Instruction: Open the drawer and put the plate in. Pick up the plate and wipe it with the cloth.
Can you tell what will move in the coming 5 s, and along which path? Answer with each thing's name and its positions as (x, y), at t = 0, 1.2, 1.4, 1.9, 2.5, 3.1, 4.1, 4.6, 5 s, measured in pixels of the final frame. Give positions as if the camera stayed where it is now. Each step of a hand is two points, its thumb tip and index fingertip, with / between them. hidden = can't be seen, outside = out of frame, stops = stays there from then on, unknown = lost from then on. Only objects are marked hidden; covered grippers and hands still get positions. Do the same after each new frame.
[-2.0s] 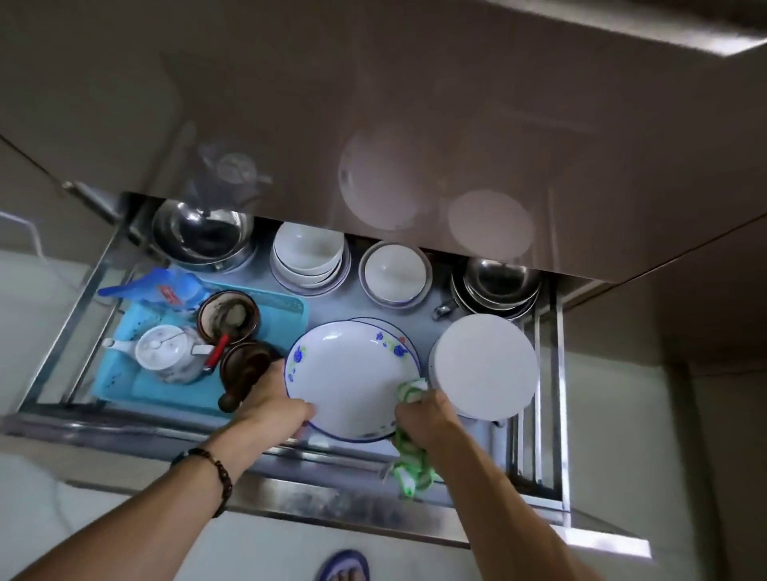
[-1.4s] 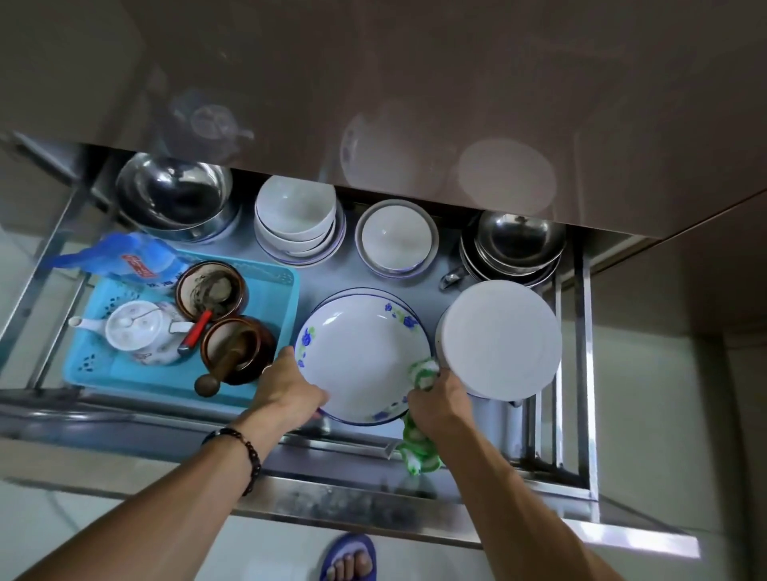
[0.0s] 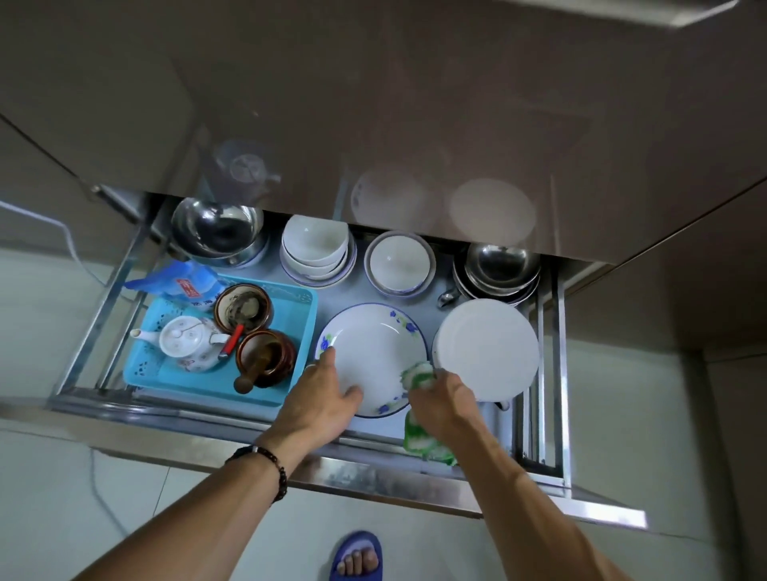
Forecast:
green and white cloth: (425, 419) outside outside outside hidden hidden hidden hidden hidden
left hand: (359, 383)/(335, 349) outside outside outside unknown
right hand: (420, 385)/(427, 380) outside outside outside unknown

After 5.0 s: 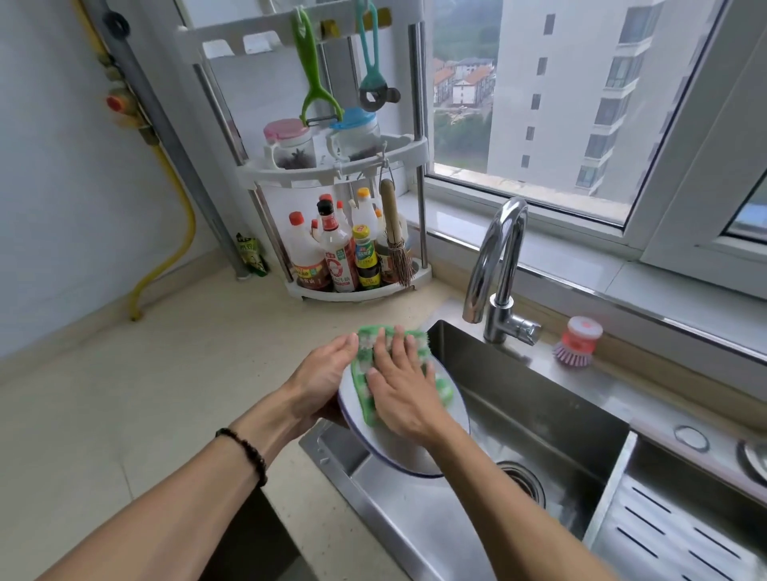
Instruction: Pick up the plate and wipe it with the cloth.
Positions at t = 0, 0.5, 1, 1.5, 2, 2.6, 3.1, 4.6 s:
white plate with red flowers: (403, 409) (383, 367) (395, 358) (381, 351) (378, 365) (363, 369) (365, 344) (351, 367)
green and white cloth: (389, 369) (355, 391) (371, 364) (395, 389) (374, 404) (377, 412) (373, 384) (384, 394)
left hand: (354, 337)/(375, 345) (343, 309)/(353, 309) (346, 301)/(364, 302) (333, 300)/(344, 295) (325, 318)/(344, 327) (316, 313)/(335, 323) (345, 332)/(318, 294) (308, 327)/(321, 324)
right hand: (370, 365)/(379, 326) (355, 395)/(340, 358) (355, 364)/(347, 325) (383, 441)/(373, 363) (384, 444)/(350, 376) (371, 440)/(346, 388) (362, 400)/(344, 372) (383, 430)/(368, 388)

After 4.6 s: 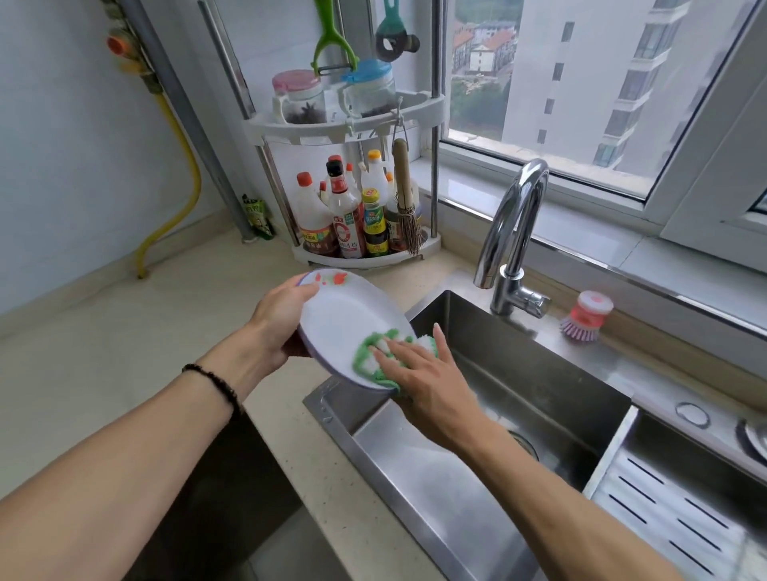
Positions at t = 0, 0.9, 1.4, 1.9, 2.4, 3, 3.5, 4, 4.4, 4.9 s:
white plate with red flowers: (357, 328) (351, 315) (347, 323) (346, 311) (364, 338) (350, 339) (352, 337) (382, 363) (358, 384) (362, 373)
green and white cloth: (389, 357) (359, 361) (377, 351) (370, 335) (386, 337) (364, 359) (382, 378) (412, 360) (377, 323) (393, 323)
left hand: (316, 287)/(329, 284) (305, 278)/(319, 273) (308, 288)/(310, 286) (290, 277)/(290, 257) (309, 289)/(330, 285) (295, 294)/(318, 302) (300, 291)/(319, 295) (355, 390)/(360, 363) (384, 359)/(381, 336) (382, 364)/(373, 332)
right hand: (387, 391)/(373, 350) (347, 416)/(335, 344) (373, 389)/(368, 351) (357, 337)/(351, 325) (363, 340)/(363, 312) (349, 384)/(340, 352) (369, 427)/(363, 370) (408, 368)/(395, 353) (357, 340)/(355, 305) (396, 283)/(387, 285)

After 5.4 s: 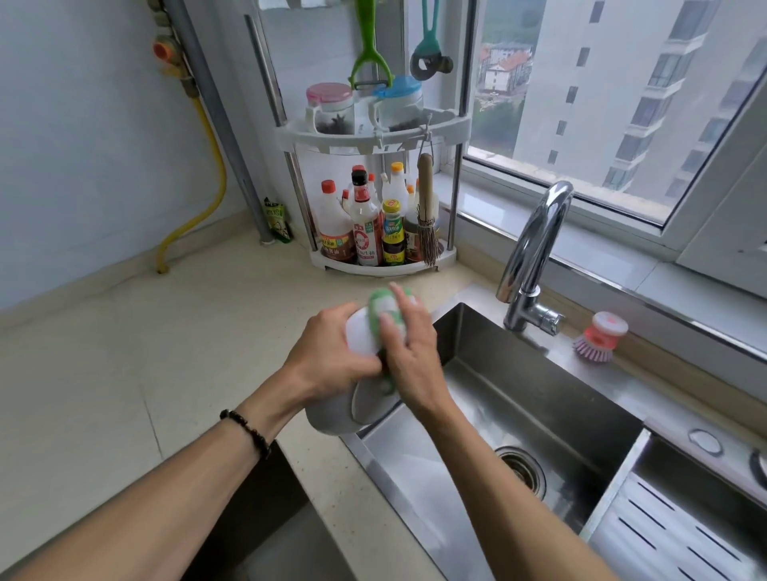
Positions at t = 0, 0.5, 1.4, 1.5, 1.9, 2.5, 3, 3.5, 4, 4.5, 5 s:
white plate with red flowers: (357, 377) (361, 394) (339, 369) (357, 360) (365, 380) (346, 364) (336, 350) (354, 357) (351, 368) (331, 366) (346, 386)
green and white cloth: (386, 316) (398, 348) (384, 307) (408, 346) (419, 334) (373, 291) (380, 289) (424, 336) (379, 305) (350, 297) (388, 341)
left hand: (383, 363)/(379, 332) (379, 387)/(388, 350) (380, 370)/(374, 326) (386, 373)/(383, 317) (383, 372)/(384, 326) (385, 352)/(370, 315) (371, 347)/(356, 307) (365, 373)/(366, 316) (372, 364)/(369, 325) (367, 350)/(359, 316) (364, 370)/(374, 343)
right hand: (383, 310)/(382, 286) (373, 303)/(387, 337) (378, 301)/(376, 288) (408, 288)/(378, 315) (398, 282)/(393, 317) (368, 284)/(365, 278) (364, 270)/(358, 280) (412, 287)/(390, 308) (380, 273)/(359, 287) (349, 293)/(340, 270) (365, 291)/(382, 322)

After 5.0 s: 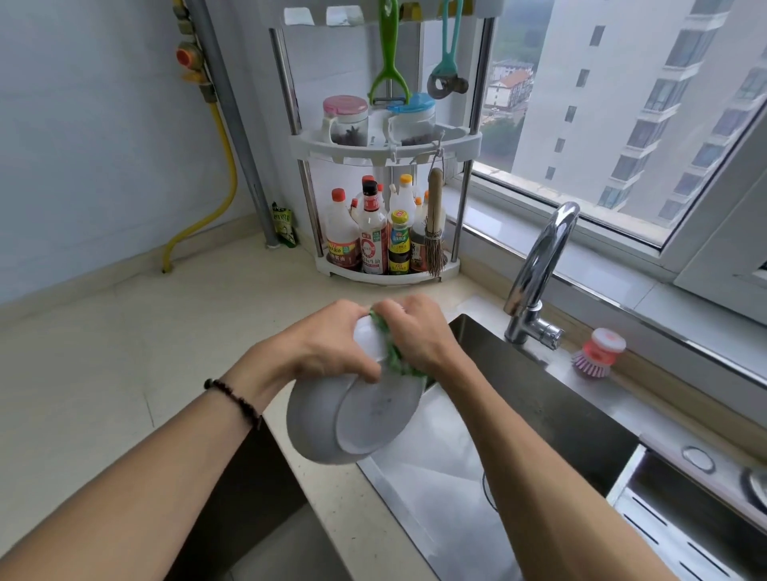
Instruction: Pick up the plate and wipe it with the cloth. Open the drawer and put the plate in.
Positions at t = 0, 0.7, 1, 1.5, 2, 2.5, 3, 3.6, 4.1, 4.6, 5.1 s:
white plate with red flowers: (357, 392) (369, 366) (363, 367) (336, 347) (297, 321) (237, 326) outside outside outside outside outside
green and white cloth: (398, 350) (401, 318) (388, 328) (369, 321) (340, 337) (299, 352) (178, 350) outside outside outside outside
left hand: (376, 377)/(386, 351) (390, 359)/(378, 322) (368, 347)/(360, 314) (346, 318)/(329, 297) (319, 306)/(291, 294) (267, 307)/(241, 301) (143, 418)/(143, 363) outside outside outside outside
right hand: (377, 300)/(393, 331) (403, 294)/(385, 285) (381, 328)/(394, 286) (361, 325)/(368, 286) (339, 322)/(346, 294) (277, 356)/(308, 313) (165, 329)/(181, 303) outside outside outside outside

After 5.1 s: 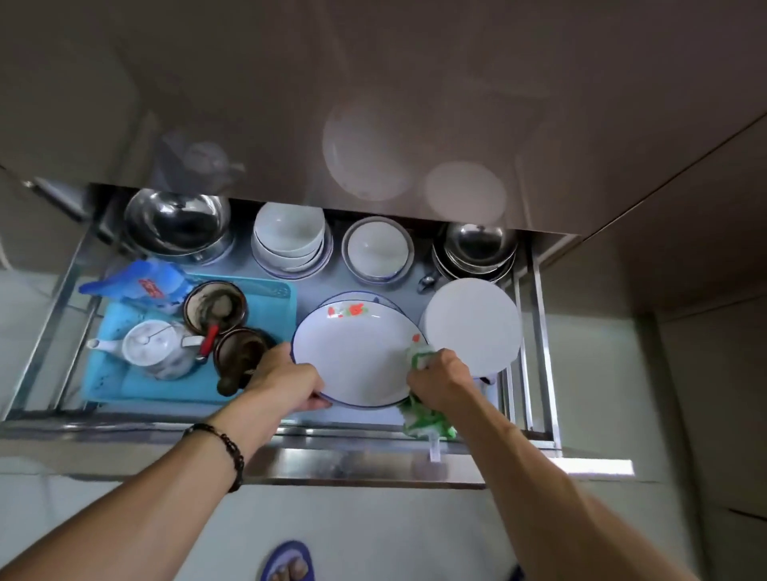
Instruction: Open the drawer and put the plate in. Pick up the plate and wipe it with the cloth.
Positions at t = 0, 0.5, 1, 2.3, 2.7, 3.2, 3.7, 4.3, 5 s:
white plate with red flowers: (360, 353) (358, 351) (358, 348) (624, 163) hidden hidden hidden hidden hidden
green and white cloth: (424, 401) (406, 399) (413, 406) outside outside outside hidden hidden hidden
left hand: (316, 388)/(317, 360) (311, 378)/(314, 342) (308, 372)/(312, 335) unknown
right hand: (417, 371)/(426, 365) (411, 380)/(414, 374) (409, 384)/(417, 383) outside outside outside unknown

